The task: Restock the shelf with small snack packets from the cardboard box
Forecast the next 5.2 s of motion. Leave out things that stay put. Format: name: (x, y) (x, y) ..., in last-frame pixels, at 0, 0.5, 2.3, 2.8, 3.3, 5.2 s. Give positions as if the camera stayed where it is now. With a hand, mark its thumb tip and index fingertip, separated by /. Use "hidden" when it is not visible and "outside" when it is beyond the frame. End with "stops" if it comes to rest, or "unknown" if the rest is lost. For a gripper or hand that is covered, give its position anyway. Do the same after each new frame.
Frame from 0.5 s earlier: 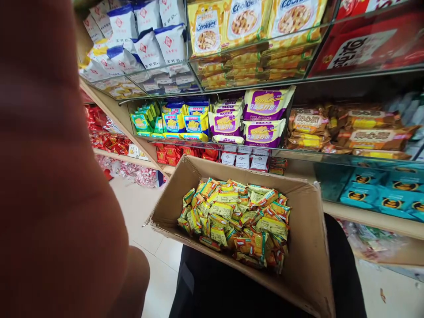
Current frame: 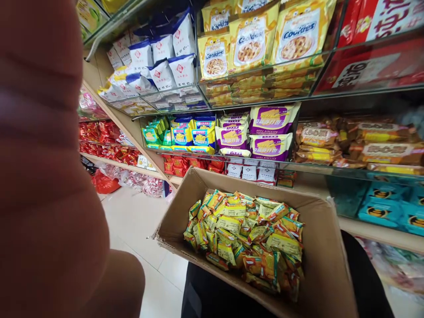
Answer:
small yellow-orange snack packet: hidden hidden hidden hidden (257, 210) (304, 181)

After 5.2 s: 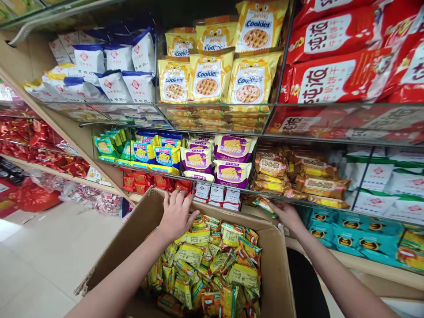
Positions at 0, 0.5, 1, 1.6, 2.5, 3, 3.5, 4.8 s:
small yellow-orange snack packet: hidden hidden hidden hidden (230, 253) (221, 262) (222, 286) (276, 210)
left hand: (197, 210)/(193, 196) (197, 210)/(193, 195) (197, 213)/(194, 195) (203, 242)/(211, 231) (221, 238)/(217, 236) (208, 230)/(196, 253) (216, 255)/(222, 248) (227, 301)/(228, 290)
right hand: (267, 203)/(269, 205) (251, 208)/(252, 203) unknown

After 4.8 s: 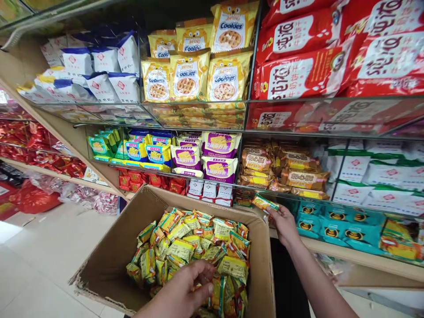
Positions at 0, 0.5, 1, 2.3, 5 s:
small yellow-orange snack packet: hidden hidden hidden (190, 253) (240, 202)
right hand: (268, 206)/(269, 203) (246, 205)/(238, 201) (244, 206)/(240, 200) (289, 246)/(291, 245) (247, 209)/(245, 206)

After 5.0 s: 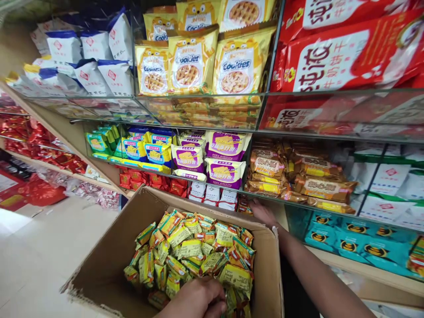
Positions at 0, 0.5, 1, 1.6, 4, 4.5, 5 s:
left hand: (221, 305)/(227, 308) (197, 246)/(202, 230) (187, 241)/(192, 231) (195, 298)/(202, 272) unknown
right hand: (252, 213)/(249, 209) (270, 238)/(270, 237) (267, 253)/(271, 251) (234, 282)/(236, 284) (244, 210)/(248, 211) (260, 217)/(260, 218) (266, 250)/(267, 252)

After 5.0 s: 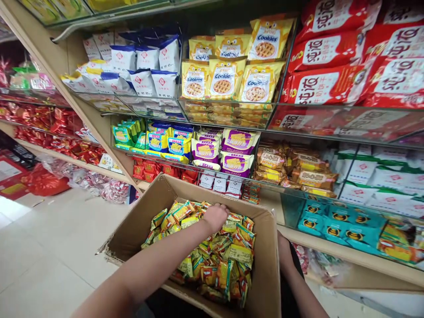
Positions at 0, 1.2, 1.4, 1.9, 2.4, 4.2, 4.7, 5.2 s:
left hand: (232, 207)/(231, 207) (223, 220)/(220, 233) (220, 218)/(218, 232) (224, 219)/(228, 232) (240, 249)/(233, 216) (223, 199)/(216, 184) (225, 201)/(216, 184) (222, 203)/(215, 184)
right hand: (266, 231)/(267, 234) (255, 237)/(251, 239) (258, 237)/(252, 239) (261, 246)/(254, 236) (255, 249)/(255, 228) unknown

